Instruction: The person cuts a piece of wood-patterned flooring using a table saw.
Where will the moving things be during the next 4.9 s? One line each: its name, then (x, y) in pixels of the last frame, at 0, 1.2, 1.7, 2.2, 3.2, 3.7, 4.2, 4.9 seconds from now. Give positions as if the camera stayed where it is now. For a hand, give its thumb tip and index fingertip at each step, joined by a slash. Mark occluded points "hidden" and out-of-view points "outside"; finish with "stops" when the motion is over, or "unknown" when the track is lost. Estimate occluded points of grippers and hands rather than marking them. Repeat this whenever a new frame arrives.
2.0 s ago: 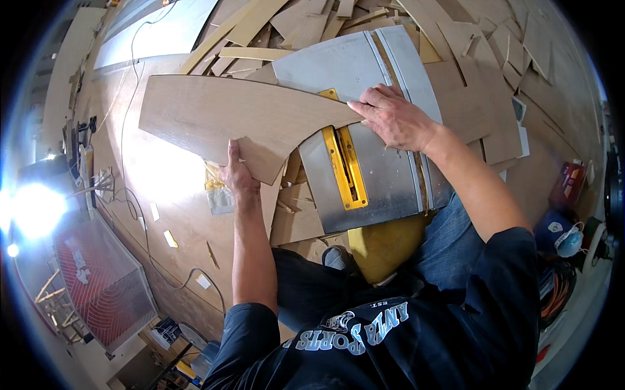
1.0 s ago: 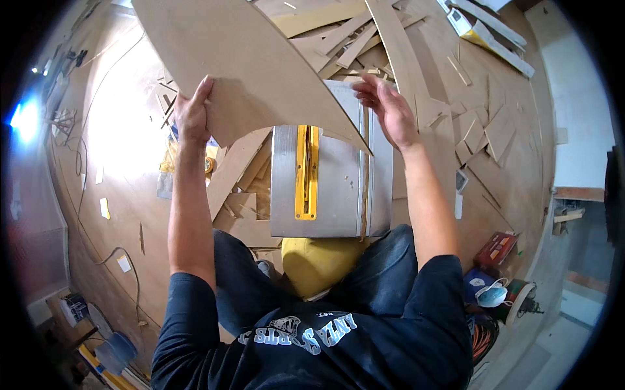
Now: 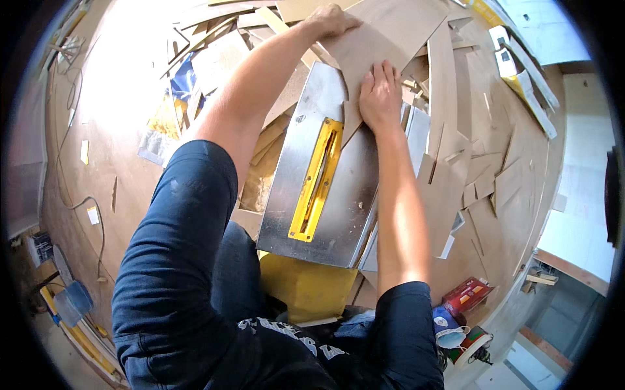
wood-patterned flooring piece with curved cut: (389, 27) (365, 45) (367, 50) (368, 48) (368, 56) (367, 58) (368, 67) (358, 73)
left hand: (353, 33)/(350, 26) (340, 20)/(347, 20) (353, 22)/(327, 17) (352, 25)/(327, 24) (346, 39)/(347, 34) (350, 45)/(334, 30) (344, 42)/(357, 41) (350, 46)/(335, 29)
right hand: (367, 78)/(376, 63) (356, 79)/(364, 60) (358, 83)/(367, 64) (356, 90)/(367, 68) (358, 99)/(368, 79) (353, 103)/(366, 83) (357, 108)/(370, 86) (353, 115)/(364, 91)

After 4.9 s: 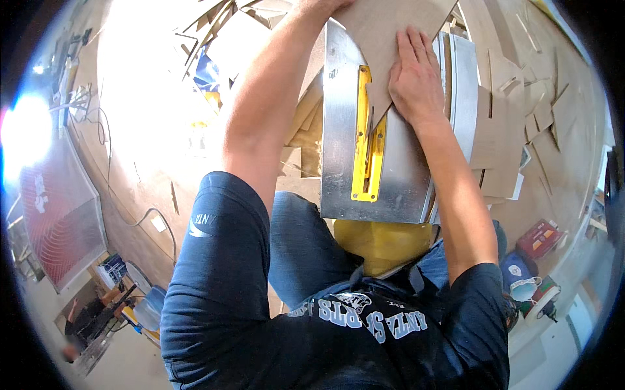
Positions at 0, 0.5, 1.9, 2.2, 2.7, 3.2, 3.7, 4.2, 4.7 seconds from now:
wood-patterned flooring piece with curved cut: (389, 14) (396, 16) (403, 22) (402, 23) (405, 28) (397, 6) (392, 6) (392, 8) (394, 13)
left hand: outside outside outside outside (369, 5)/outside outside outside outside outside
right hand: (398, 58)/(402, 31) (404, 62)/(410, 35) (406, 77)/(411, 49) (406, 78)/(410, 50) (406, 85)/(413, 57) (403, 53)/(408, 27) (400, 54)/(403, 28) (400, 60)/(402, 33) (400, 64)/(404, 37)

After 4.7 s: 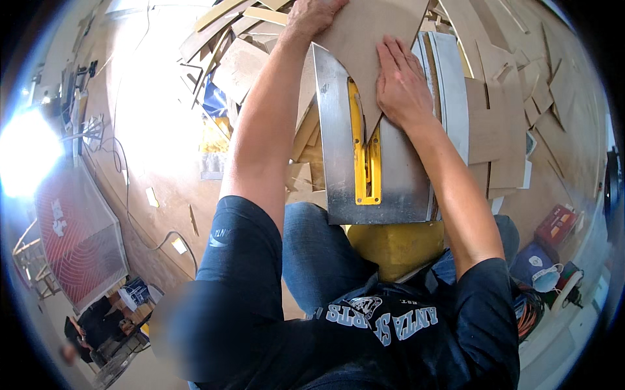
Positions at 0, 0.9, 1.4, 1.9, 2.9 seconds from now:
wood-patterned flooring piece with curved cut: (371, 21) (381, 26) (385, 30) (390, 33) (402, 11)
left hand: (348, 4)/outside (345, 9)/(345, 4) (345, 15)/(357, 8) (351, 18)/(357, 12) (363, 9)/(344, 10)
right hand: (383, 70)/(383, 43) (389, 79)/(388, 53) (395, 83)/(393, 55) (398, 87)/(396, 60) (435, 26)/(432, 33)

